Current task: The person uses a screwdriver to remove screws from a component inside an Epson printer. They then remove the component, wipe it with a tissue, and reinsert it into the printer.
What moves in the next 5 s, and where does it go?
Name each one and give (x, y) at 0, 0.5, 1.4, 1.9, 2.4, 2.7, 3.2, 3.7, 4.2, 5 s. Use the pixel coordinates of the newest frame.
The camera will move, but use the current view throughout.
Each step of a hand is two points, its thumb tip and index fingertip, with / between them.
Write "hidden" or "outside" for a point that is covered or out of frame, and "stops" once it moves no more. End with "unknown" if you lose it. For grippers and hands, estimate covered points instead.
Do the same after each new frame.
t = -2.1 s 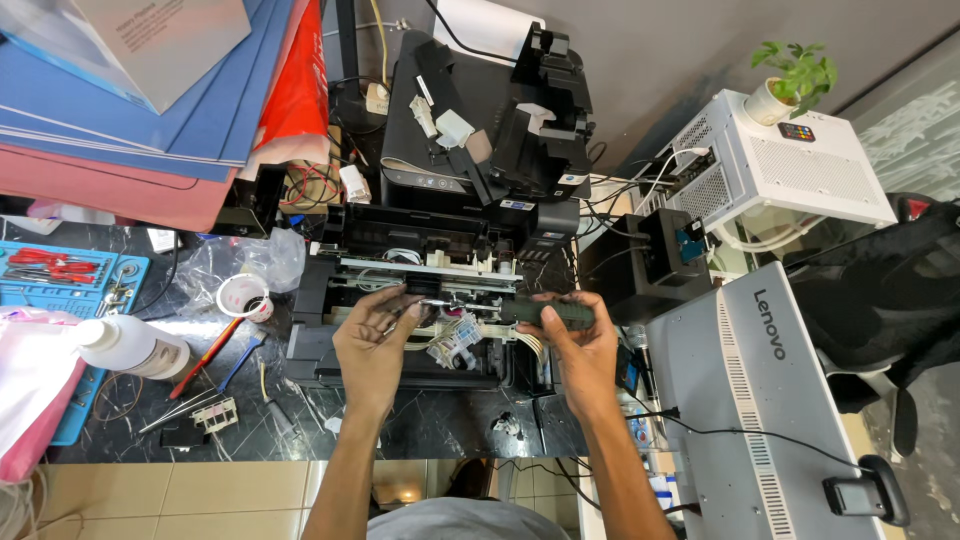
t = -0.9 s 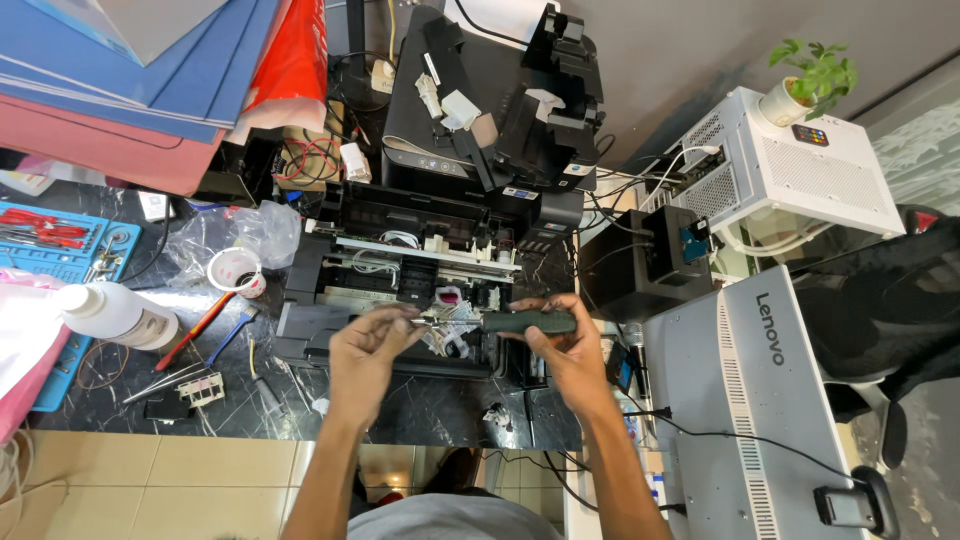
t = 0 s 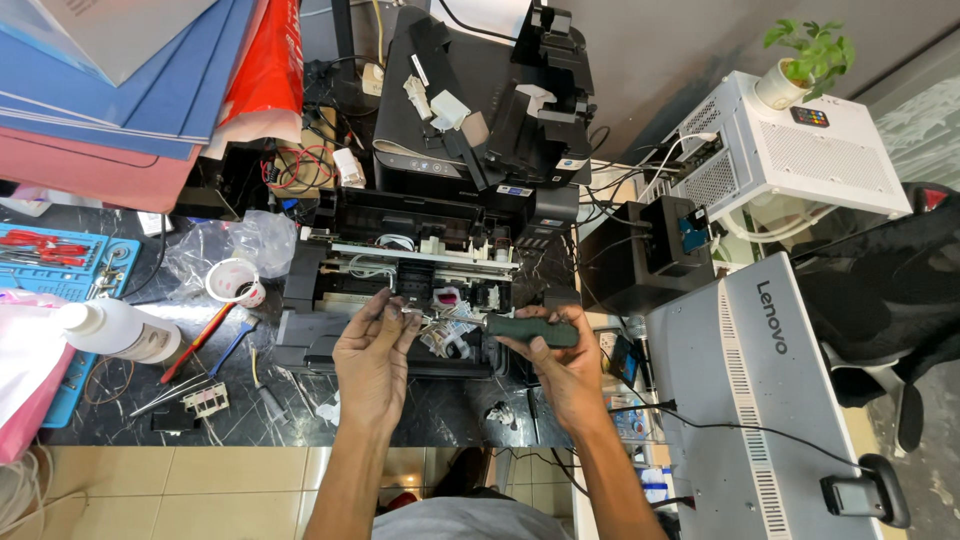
green-handled screwdriver: (510, 327) (514, 328) (487, 303) (494, 275) (457, 234) (449, 239) (446, 248) (448, 269) (435, 270) (436, 274)
left hand: (393, 311)/(388, 294) (411, 317)/(408, 293) (396, 290)/(401, 291) (373, 281)/(401, 260) (400, 275)/(420, 257) (409, 287)/(423, 248) (405, 303)/(424, 260) (408, 300)/(422, 269) (414, 302)/(425, 267) (413, 302)/(419, 275)
right hand: (534, 335)/(556, 323) (537, 343)/(551, 327) (524, 318)/(540, 315) (504, 279)/(518, 260) (458, 245)/(463, 221) (442, 248)/(450, 222) (439, 261)/(449, 235) (442, 289)/(452, 272) (433, 281)/(433, 264) (436, 291)/(436, 269)

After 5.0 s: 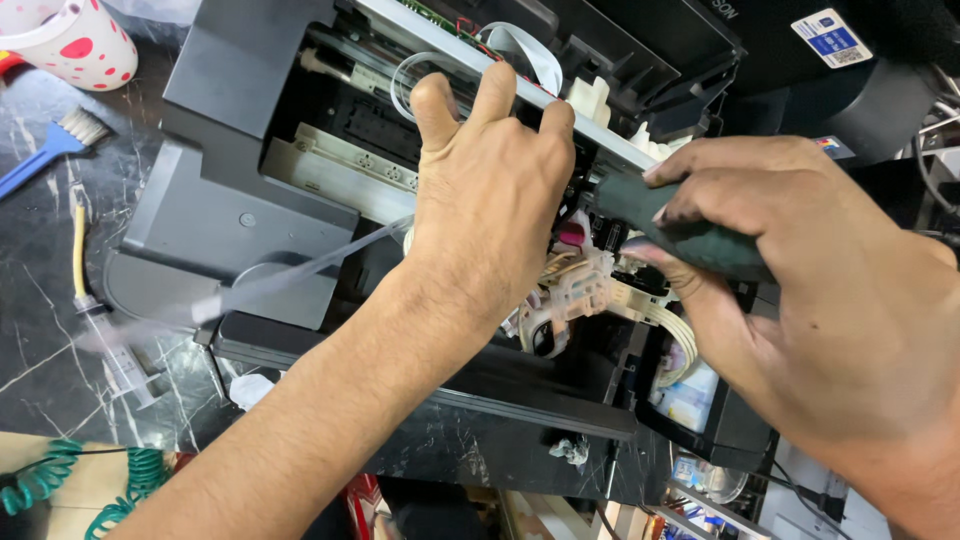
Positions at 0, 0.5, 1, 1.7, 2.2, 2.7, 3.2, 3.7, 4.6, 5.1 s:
green-handled screwdriver: (660, 214) (692, 200) (714, 177) (710, 130) (725, 139) (723, 138) (711, 144) (733, 146) (727, 148) (745, 130)
left hand: (494, 221)/(534, 168) (495, 218)/(537, 166) (494, 220)/(535, 168) (497, 217)/(536, 164) (504, 206)/(543, 165) (512, 210)/(531, 202) (518, 215)/(533, 200) (539, 166)/(537, 175) (582, 312)/(494, 235) (578, 312)/(499, 217)
right hand: (633, 258)/(671, 202) (648, 231)/(708, 191) (674, 182)/(755, 137) (621, 161)/(735, 58) (655, 167)/(776, 70) (659, 163)/(777, 68) (633, 185)/(755, 72) (665, 176)/(781, 96) (667, 179)/(768, 86) (701, 167)/(788, 79)

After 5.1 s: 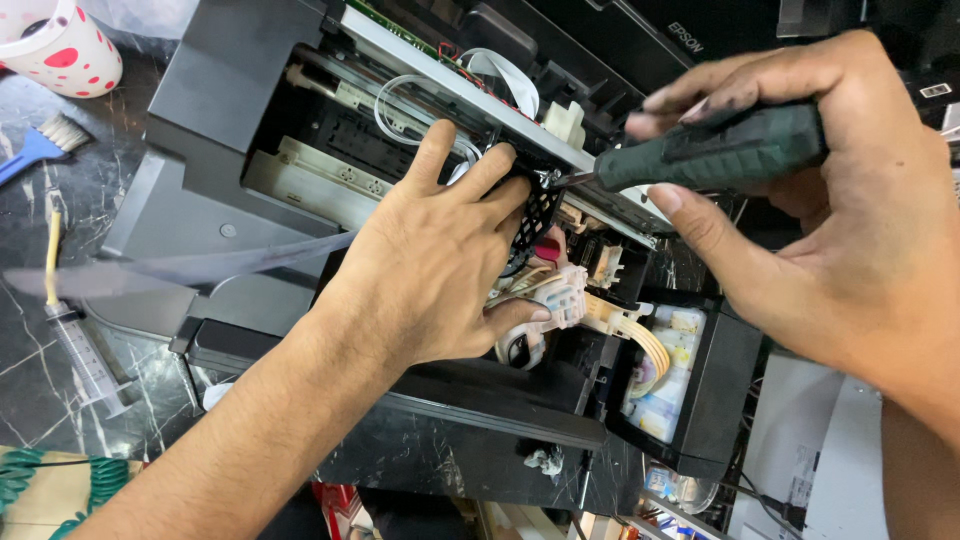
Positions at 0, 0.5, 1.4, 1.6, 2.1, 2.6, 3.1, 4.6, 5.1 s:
green-handled screwdriver: (693, 154) (662, 175) (651, 181) (649, 166) (647, 171) (619, 227) (661, 167) (658, 195) (656, 181)
left hand: (549, 322)/(475, 228) (545, 319)/(470, 237) (539, 319)/(479, 239) (537, 321)/(472, 244) (531, 320)/(480, 233) (531, 323)/(485, 228) (525, 325)/(477, 252) (513, 306)/(475, 231) (522, 309)/(483, 228)
right hand: (657, 187)/(728, 110) (621, 198)/(663, 135) (562, 198)/(661, 130) (611, 195)/(663, 117) (580, 200)/(654, 98) (530, 253)/(636, 201) (613, 158)/(686, 76) (556, 191)/(650, 134) (590, 148)/(638, 125)

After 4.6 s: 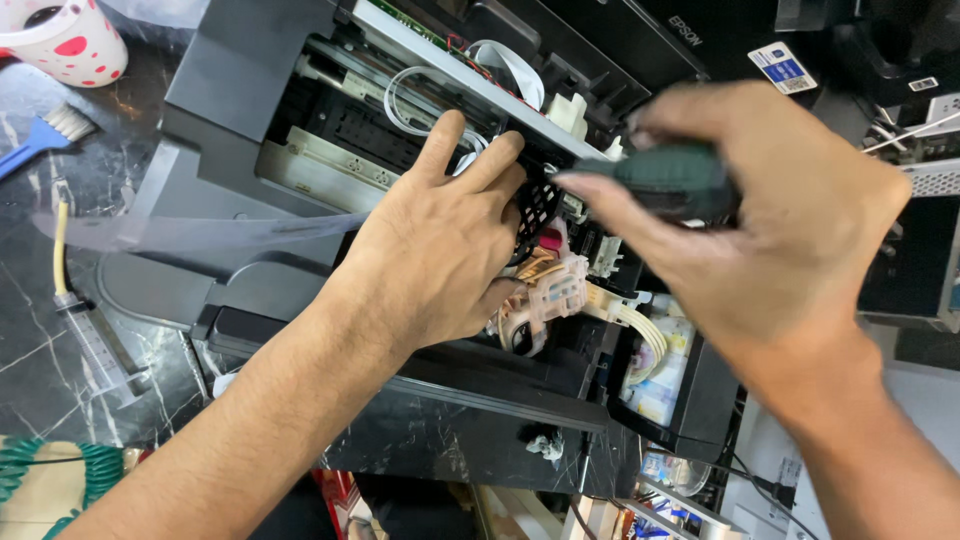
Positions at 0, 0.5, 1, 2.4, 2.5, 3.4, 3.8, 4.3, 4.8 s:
green-handled screwdriver: (660, 180) (658, 167) (656, 183) (652, 173) (661, 168) (797, 210) (810, 225) (786, 241) (742, 230)
left hand: (513, 294)/(475, 220) (522, 297)/(483, 217) (517, 299)/(486, 215) (525, 304)/(488, 219) (532, 306)/(487, 219) (538, 307)/(488, 196) (600, 316)/(512, 207) (671, 227)/(675, 207) (639, 218)/(666, 187)
right hand: (560, 177)/(653, 121) (593, 135)/(641, 112) (577, 142)/(643, 123) (585, 172)/(677, 120) (599, 166)/(689, 107) (800, 204)/(918, 187) (872, 214)/(942, 207) (862, 214)/(818, 234) (766, 225)/(772, 218)

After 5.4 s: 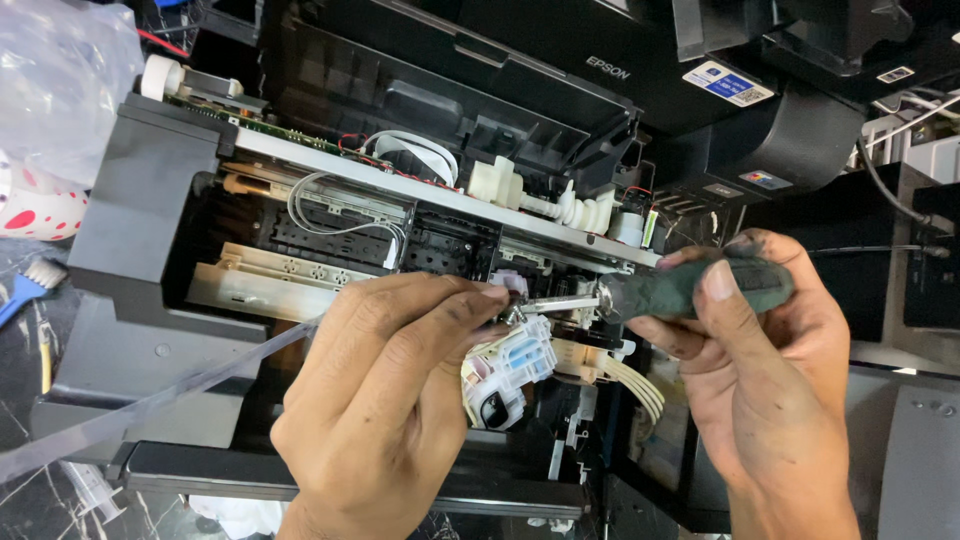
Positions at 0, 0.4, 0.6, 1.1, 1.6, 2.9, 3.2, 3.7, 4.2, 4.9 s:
green-handled screwdriver: (660, 293) (676, 304) (678, 311) (685, 328) (695, 324) (675, 326) (648, 324) (660, 329) (665, 324) (647, 281)
left hand: (461, 303)/(483, 303) (465, 315)/(490, 327) (463, 318)/(482, 324) (507, 318)/(492, 303) (428, 310)/(451, 315) (398, 301)/(419, 283) (415, 315)/(438, 289) (462, 339)/(486, 292) (437, 335)/(471, 278) (474, 363)/(409, 303)
right hand: (716, 275)/(730, 253) (729, 295)/(762, 256) (723, 309)/(779, 270) (702, 332)/(807, 310) (730, 325)/(819, 308) (729, 344)/(817, 328) (702, 348)/(752, 325) (724, 338)/(764, 320) (729, 334)/(771, 317) (676, 302)/(757, 284)

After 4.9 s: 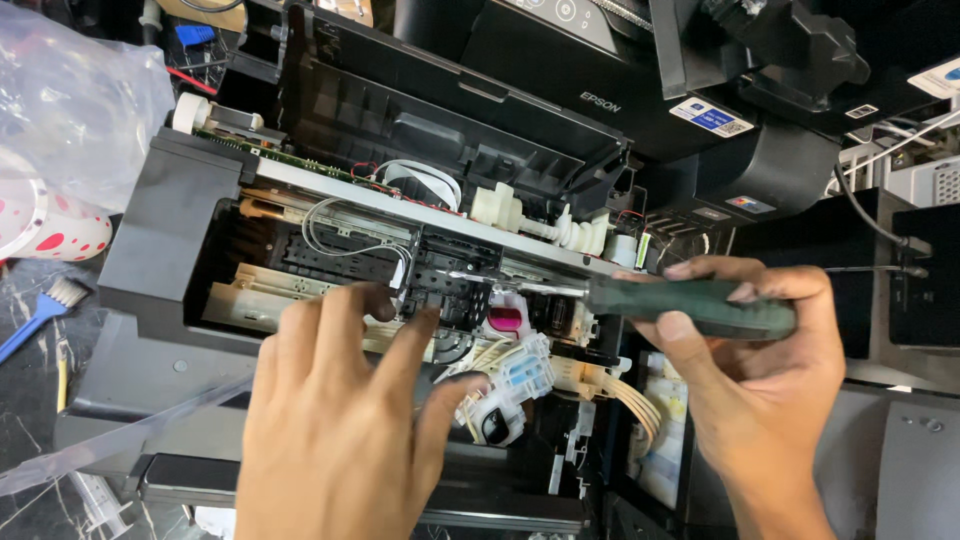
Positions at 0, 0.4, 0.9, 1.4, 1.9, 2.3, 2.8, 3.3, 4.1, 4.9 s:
green-handled screwdriver: (642, 300) (606, 294) (608, 297) (584, 311) (625, 311) (668, 318) (652, 307) (647, 305) (659, 305) (662, 315)
left hand: (478, 379)/(416, 322) (515, 374)/(409, 297) (523, 365)/(419, 324) (511, 358)/(415, 311) (460, 310)/(425, 310) (423, 292)/(416, 322) (406, 284)/(418, 304) (409, 292)/(411, 311) (418, 292)/(418, 323) (422, 286)/(425, 315)
right hand: (669, 320)/(744, 303) (607, 315)/(677, 305) (606, 321)/(678, 312) (566, 336)/(621, 323) (602, 330)/(683, 318) (650, 339)/(741, 331) (637, 321)/(720, 319) (630, 316)/(715, 314) (644, 316)/(731, 317) (643, 326)/(730, 329)

